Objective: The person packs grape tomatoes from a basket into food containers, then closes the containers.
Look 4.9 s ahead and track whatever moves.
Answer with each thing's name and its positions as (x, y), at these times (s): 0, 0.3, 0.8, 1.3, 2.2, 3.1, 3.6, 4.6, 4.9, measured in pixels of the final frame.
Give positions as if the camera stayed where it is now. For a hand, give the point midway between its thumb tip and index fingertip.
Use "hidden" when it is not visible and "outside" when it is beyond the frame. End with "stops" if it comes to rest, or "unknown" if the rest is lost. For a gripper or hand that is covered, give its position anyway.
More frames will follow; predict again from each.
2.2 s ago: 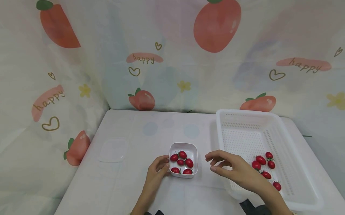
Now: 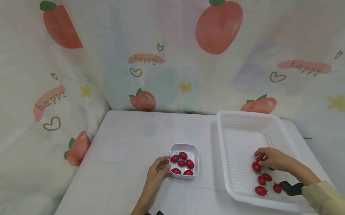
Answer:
red grape tomato: (260, 161) (258, 160) (257, 159) (256, 157) (245, 145) (225, 139) (207, 143) (185, 155) (183, 156)
right hand: (261, 161) (260, 160) (260, 159) (258, 156) (249, 144) (230, 138) (211, 144) (190, 155) (187, 157)

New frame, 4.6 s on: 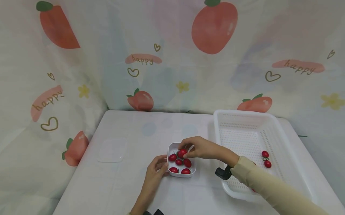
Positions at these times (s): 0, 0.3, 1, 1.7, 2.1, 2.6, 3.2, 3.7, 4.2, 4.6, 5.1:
right hand: (187, 154) (185, 156) (183, 158) (184, 155) (189, 151) (201, 150) (221, 153) (238, 155) (249, 158) (253, 162) (254, 166)

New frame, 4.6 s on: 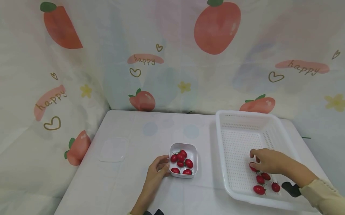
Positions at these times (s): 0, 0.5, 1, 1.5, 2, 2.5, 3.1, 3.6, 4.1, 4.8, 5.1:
red grape tomato: (254, 167) (254, 166) (253, 166) (255, 162) (249, 156) (236, 153) (218, 150) (205, 149) (192, 151) (179, 151) (177, 150)
right hand: (255, 163) (257, 167) (255, 168) (257, 164) (252, 158) (238, 154) (221, 150) (209, 148) (197, 151) (184, 151) (183, 151)

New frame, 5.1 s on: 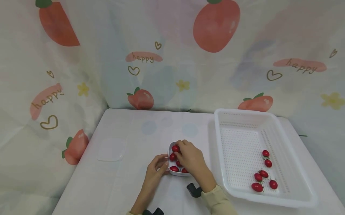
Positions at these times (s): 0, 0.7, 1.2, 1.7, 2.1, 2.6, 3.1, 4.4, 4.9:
right hand: (182, 149) (182, 150) (184, 151) (199, 153) (219, 149) (240, 144) (255, 143) unknown

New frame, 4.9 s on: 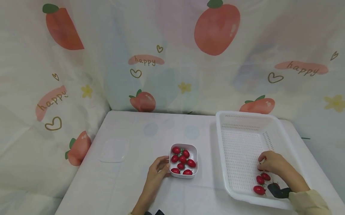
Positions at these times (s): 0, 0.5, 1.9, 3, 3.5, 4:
small red grape tomato: (265, 165) (262, 164) (229, 145) (199, 147) (189, 150) (183, 155)

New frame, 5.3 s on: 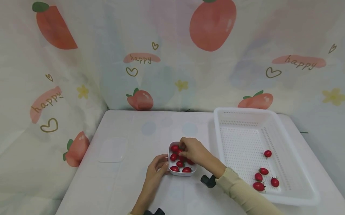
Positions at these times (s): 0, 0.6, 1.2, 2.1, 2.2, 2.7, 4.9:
right hand: (186, 151) (190, 148) (201, 147) (226, 152) (228, 153) (239, 157) (265, 171)

